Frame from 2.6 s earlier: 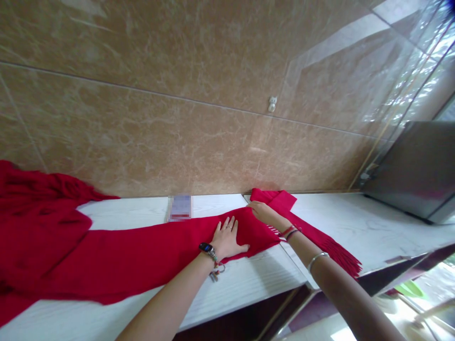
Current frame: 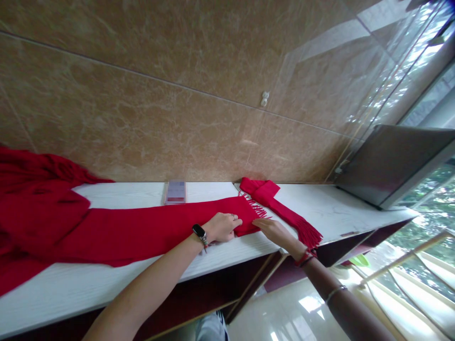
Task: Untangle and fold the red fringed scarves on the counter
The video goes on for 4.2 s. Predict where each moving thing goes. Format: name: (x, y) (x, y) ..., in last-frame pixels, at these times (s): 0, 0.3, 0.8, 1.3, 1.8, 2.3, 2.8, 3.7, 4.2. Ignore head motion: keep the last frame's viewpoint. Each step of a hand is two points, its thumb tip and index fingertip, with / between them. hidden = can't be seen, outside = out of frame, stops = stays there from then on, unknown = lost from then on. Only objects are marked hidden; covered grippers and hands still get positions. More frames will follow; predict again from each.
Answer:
red fringed scarf: (146, 233) (146, 233) (146, 234) (145, 234) (144, 234) (146, 234) (135, 230) (126, 232) (124, 235)
left hand: (235, 233)/(238, 227) (232, 232)/(240, 229) (237, 235)/(241, 236) (242, 231)/(243, 220) (239, 229)/(232, 210) (219, 232)/(210, 213) (172, 241)/(167, 223) (166, 246)/(180, 240) (169, 249)/(171, 248)
right hand: (262, 225)/(251, 224) (260, 229)/(254, 226) (261, 231)/(255, 231) (250, 218)/(245, 209) (238, 211)/(233, 204) (229, 210)/(226, 203) (223, 210)/(219, 202) (209, 238)/(199, 237) (207, 237)/(205, 241)

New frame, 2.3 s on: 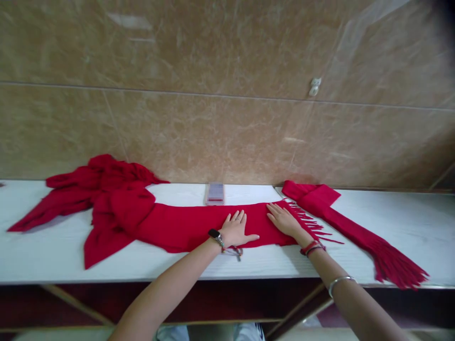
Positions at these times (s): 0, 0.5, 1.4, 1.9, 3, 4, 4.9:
red fringed scarf: (192, 227) (184, 222) (178, 223) (177, 225) (176, 227) (181, 227) (181, 226)
left hand: (257, 236)/(247, 215) (212, 237)/(208, 220) (207, 240)/(219, 238) (210, 244)/(211, 243) (212, 255)/(219, 250) (225, 259)/(231, 250) (225, 262)/(235, 251)
right hand: (269, 215)/(266, 206) (262, 213)/(258, 205) (247, 241)/(237, 238) (245, 240)/(243, 243) (244, 249)/(240, 249) (239, 233)/(228, 234) (234, 219)/(230, 211)

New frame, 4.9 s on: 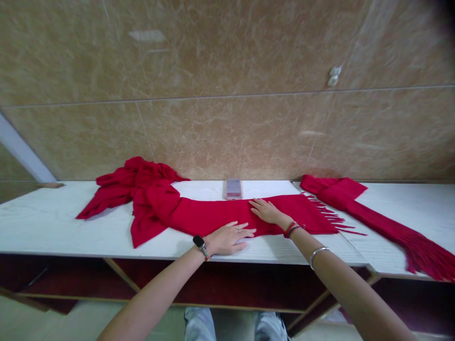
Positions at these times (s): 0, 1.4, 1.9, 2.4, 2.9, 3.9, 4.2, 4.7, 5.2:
red fringed scarf: (205, 216) (205, 211) (206, 210) (205, 212) (216, 220) (217, 221) (222, 221) (231, 214) (266, 213)
left hand: (247, 246)/(256, 237) (227, 231)/(232, 232) (239, 229)/(244, 224) (239, 221)/(239, 210) (215, 210)/(212, 203) (233, 202)/(232, 202) (241, 201)/(239, 202) (246, 190)/(246, 192) (300, 176)/(300, 178)
right hand: (253, 210)/(248, 204) (248, 230)/(240, 219) (248, 231)/(246, 214) (248, 231)/(244, 215) (249, 231)/(243, 217) (247, 231)/(247, 235) (248, 233)/(247, 237) (255, 227)/(254, 231) (339, 206)/(335, 211)

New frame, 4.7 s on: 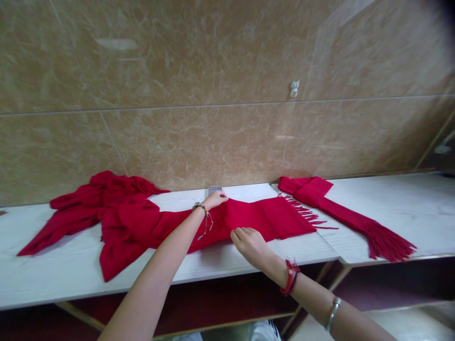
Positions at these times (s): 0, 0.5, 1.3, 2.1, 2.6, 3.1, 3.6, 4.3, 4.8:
red fringed scarf: (213, 225) (248, 221) (233, 221) (228, 221) (228, 220) (228, 221) (227, 223) (221, 228) (213, 226)
left hand: (228, 199)/(228, 201) (276, 180)/(277, 182) (276, 235)/(282, 222) (290, 232)/(291, 223) (276, 229)/(283, 227) (280, 236)/(284, 223) (218, 242)/(218, 226) (162, 240)/(164, 218) unknown
right hand: (237, 237)/(236, 242) (311, 207)/(308, 212) (316, 218)/(302, 212) (315, 223)/(299, 215) (309, 224)/(294, 217) (294, 219)/(287, 209) (280, 221)/(275, 212) (232, 233)/(228, 222) (234, 230)/(230, 222)

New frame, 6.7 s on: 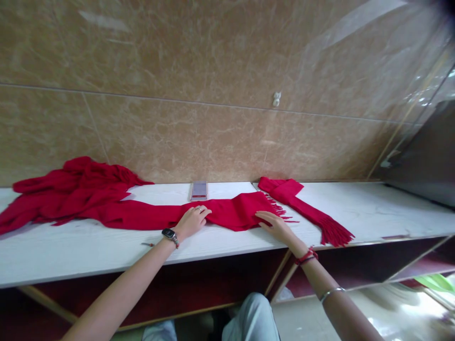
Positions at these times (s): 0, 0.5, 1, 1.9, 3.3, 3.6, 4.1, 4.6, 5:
red fringed scarf: (181, 214) (191, 213) stops
left hand: (206, 218)/(213, 214) (244, 224)/(248, 220) (239, 217)/(244, 219) (236, 221)/(246, 223) (237, 227)/(253, 225) (250, 233)/(256, 229) stops
right hand: (260, 224)/(254, 216) (261, 220)/(256, 218) (264, 220)/(258, 218) (270, 217)/(265, 221) (275, 219)/(269, 221) (258, 211)/(251, 215) (260, 213)/(251, 217) (263, 215)/(253, 218) (264, 212)/(254, 217)

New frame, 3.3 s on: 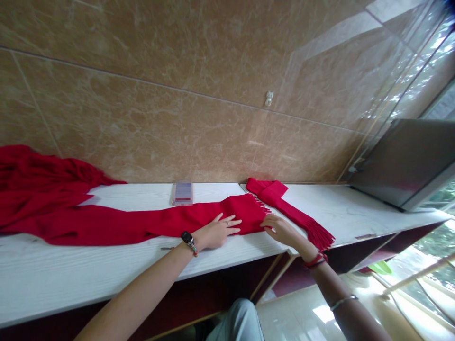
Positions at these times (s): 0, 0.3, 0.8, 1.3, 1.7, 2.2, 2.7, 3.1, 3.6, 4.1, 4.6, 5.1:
left hand: (225, 236)/(242, 233) (241, 243)/(246, 237) (241, 243)/(246, 237) (241, 244)/(248, 238) (240, 244)/(247, 238) (239, 244)/(244, 240) (239, 243)/(245, 239) (240, 244)/(246, 240) (239, 244)/(247, 239) (237, 245)/(243, 230) (237, 239)/(241, 229) (235, 238)/(235, 223)
right hand: (265, 226)/(259, 228) (248, 217)/(240, 221) (250, 219)/(241, 224) (253, 221)/(242, 224) (254, 219)/(243, 223) (248, 212)/(238, 216) (245, 208)/(234, 208) (237, 208)/(229, 206) (239, 209)/(235, 202) (247, 219)/(243, 207) (252, 223)/(246, 212) (232, 209)/(229, 200)

